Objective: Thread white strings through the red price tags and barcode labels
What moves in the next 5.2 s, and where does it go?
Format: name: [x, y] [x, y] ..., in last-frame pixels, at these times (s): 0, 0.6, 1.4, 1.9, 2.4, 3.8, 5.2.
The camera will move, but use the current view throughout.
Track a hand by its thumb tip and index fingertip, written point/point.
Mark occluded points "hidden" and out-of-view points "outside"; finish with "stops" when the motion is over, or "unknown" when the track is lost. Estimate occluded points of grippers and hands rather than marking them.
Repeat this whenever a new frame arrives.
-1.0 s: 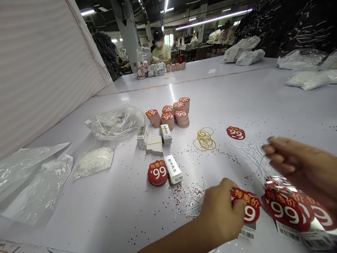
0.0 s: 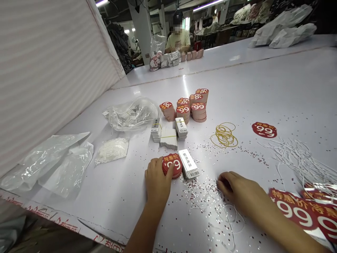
red 99 price tag: [172, 164] [172, 164] [168, 165] [203, 191] [208, 197] [305, 214] hidden
white barcode label: [189, 162] [189, 162] [192, 163] [204, 204] [205, 209] [309, 234] hidden
white string: hidden [268, 178] [218, 183] [224, 213] [219, 212] hidden hidden
left hand: [169, 162]/[164, 157] [166, 162]/[164, 156] [165, 159]/[166, 160] [200, 181]/[199, 182] [203, 192]/[208, 193] [258, 179]/[248, 164] [166, 159]/[162, 150]
right hand: [219, 180]/[222, 189] [260, 149]/[258, 164] [187, 156]/[203, 162] [218, 191]/[211, 183] [214, 187]/[208, 182] [276, 151]/[273, 144] unknown

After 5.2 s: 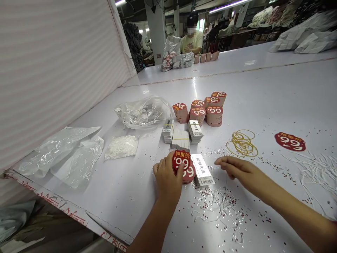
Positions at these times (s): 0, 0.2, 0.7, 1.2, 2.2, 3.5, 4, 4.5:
red 99 price tag: [182, 161] [179, 161] [199, 182] [217, 203] hidden [336, 239] [336, 239] hidden
white barcode label: [202, 169] [202, 170] [217, 179] [225, 212] hidden outside hidden hidden
white string: hidden [224, 191] hidden hidden [231, 215] hidden hidden hidden
white string: hidden hidden hidden hidden hidden hidden [211, 201] [238, 162]
left hand: [179, 162]/[175, 152] [179, 161]/[174, 153] [203, 178]/[200, 169] [224, 201]/[222, 196] [221, 217]/[232, 225] [226, 176]/[216, 160] [179, 163]/[174, 155] [175, 160]/[173, 157]

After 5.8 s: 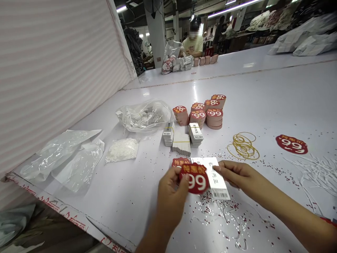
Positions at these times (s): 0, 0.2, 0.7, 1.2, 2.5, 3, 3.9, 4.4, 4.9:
red 99 price tag: [194, 179] [219, 198] [225, 209] [232, 215] outside hidden hidden hidden hidden
white barcode label: [216, 179] [224, 210] [229, 222] hidden outside hidden hidden hidden hidden
white string: hidden hidden hidden hidden hidden [220, 204] [257, 198] [218, 187] [233, 196]
left hand: [189, 172]/[191, 175] [218, 189]/[213, 193] [227, 197]/[226, 204] [233, 215]/[244, 227] [244, 184]/[235, 166] [181, 169]/[177, 161] [180, 169]/[177, 160] [177, 167]/[173, 158] [175, 169]/[174, 162]
right hand: [212, 165]/[228, 180] [236, 193]/[229, 203] [254, 213]/[236, 194] unknown

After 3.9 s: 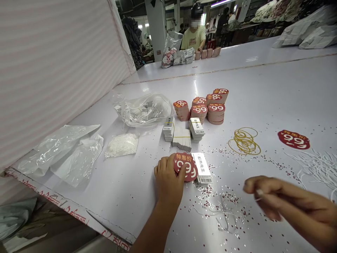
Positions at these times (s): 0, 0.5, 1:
white string: [259, 193] [218, 181] [233, 190]
right hand: [258, 191]/[254, 197] [212, 162]/[214, 169] [200, 163]/[214, 172]

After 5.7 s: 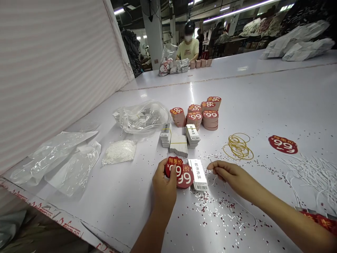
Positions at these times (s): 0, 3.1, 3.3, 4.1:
red 99 price tag: [174, 168] [324, 239] [324, 239] hidden
white string: hidden hidden [240, 206] [239, 183]
left hand: [173, 164]/[171, 160] [303, 231]/[280, 202] [214, 178]/[206, 163] [177, 169]/[171, 167]

